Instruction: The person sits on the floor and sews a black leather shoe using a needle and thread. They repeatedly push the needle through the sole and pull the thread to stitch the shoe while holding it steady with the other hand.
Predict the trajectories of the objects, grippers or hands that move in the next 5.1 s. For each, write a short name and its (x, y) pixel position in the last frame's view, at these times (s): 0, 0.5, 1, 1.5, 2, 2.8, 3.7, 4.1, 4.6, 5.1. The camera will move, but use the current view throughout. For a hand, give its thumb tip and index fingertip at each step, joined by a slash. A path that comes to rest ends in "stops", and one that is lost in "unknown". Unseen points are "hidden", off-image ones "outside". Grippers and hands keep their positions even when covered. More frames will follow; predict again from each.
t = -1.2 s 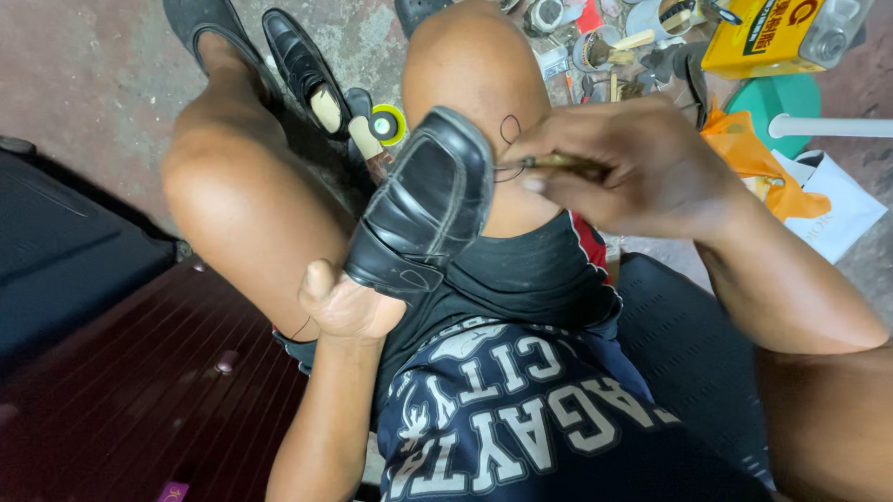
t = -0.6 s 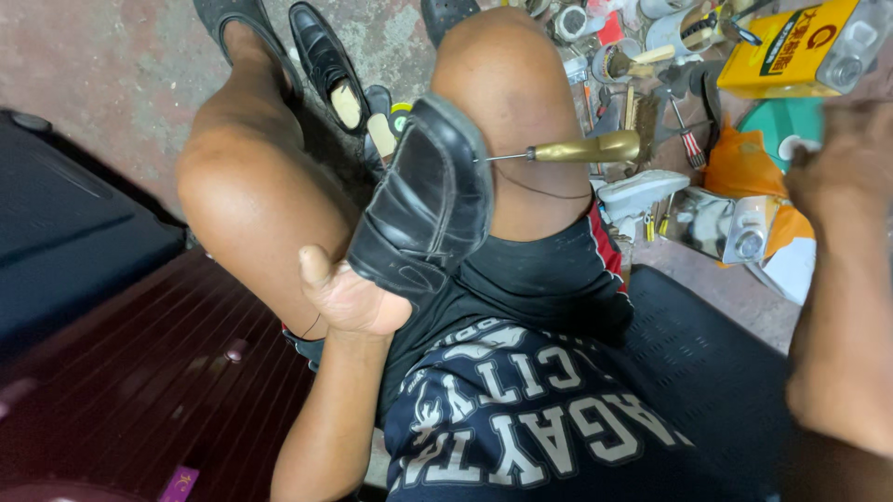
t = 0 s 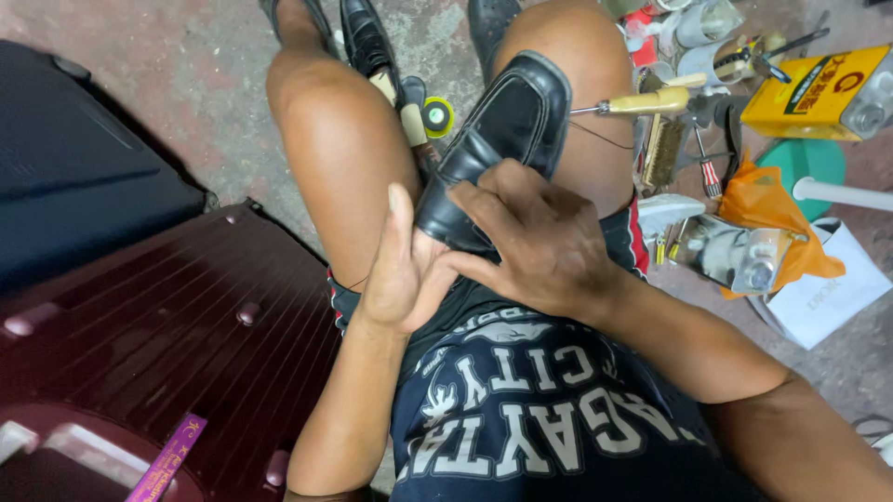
black leather loafer with strap: (500, 146) (516, 141) (528, 135) (558, 134) (543, 140) (529, 142) (565, 144) (570, 141) (560, 149) (559, 155)
brass-handled stitching awl: (638, 103) (642, 113) (644, 138) (670, 152) (677, 136) (670, 87) (711, 150) (735, 155) hidden hidden
black sewing thread: (600, 135) (441, 204) (274, 275) (268, 284) (338, 287) (625, 131) hidden hidden hidden hidden
left hand: (394, 190)/(485, 180) (402, 285)/(371, 250) (389, 230)/(395, 218) (432, 266)/(422, 254) (457, 217)/(457, 217) (519, 218)/(513, 193) (527, 180)/(545, 136) (525, 186)/(542, 159) (514, 199)/(534, 178) (507, 204)/(531, 179)
right hand: (451, 268)/(457, 194) (488, 207)/(511, 153) (498, 175)/(540, 131) (512, 183)/(550, 148) (468, 223)/(499, 172) (501, 233)/(502, 193) (724, 165)/(712, 145) (754, 174)/(742, 140) (750, 176)/(719, 161) (723, 177)/(713, 160)

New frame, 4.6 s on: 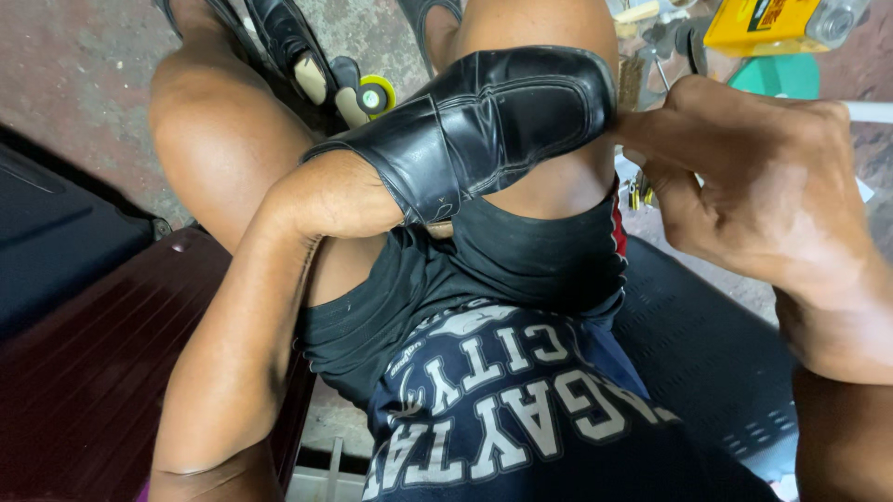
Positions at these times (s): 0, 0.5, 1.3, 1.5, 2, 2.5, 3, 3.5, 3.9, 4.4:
black leather loafer with strap: (474, 132) (475, 139) (474, 141) (472, 138) (457, 180) (470, 163) (464, 173) stops
brass-handled stitching awl: hidden hidden hidden hidden hidden hidden hidden (637, 179) (631, 186) (621, 186)
left hand: (434, 197)/(455, 167) (429, 202)/(451, 170) (422, 208)/(441, 185) (421, 199)/(443, 169) (417, 263)/(442, 232) (383, 218)/(450, 159) (368, 220)/(444, 162) (368, 228)/(443, 169) (384, 238)/(445, 173) (369, 243)/(448, 175)
right hand: (661, 147)/(625, 137) (633, 153)/(617, 137) (625, 153)/(608, 127) (631, 153)/(607, 123) (559, 173)/(592, 142) (551, 182)/(592, 141) (559, 187)/(623, 141) (597, 158)/(575, 151) (581, 159)/(569, 157) (570, 157)/(561, 154)

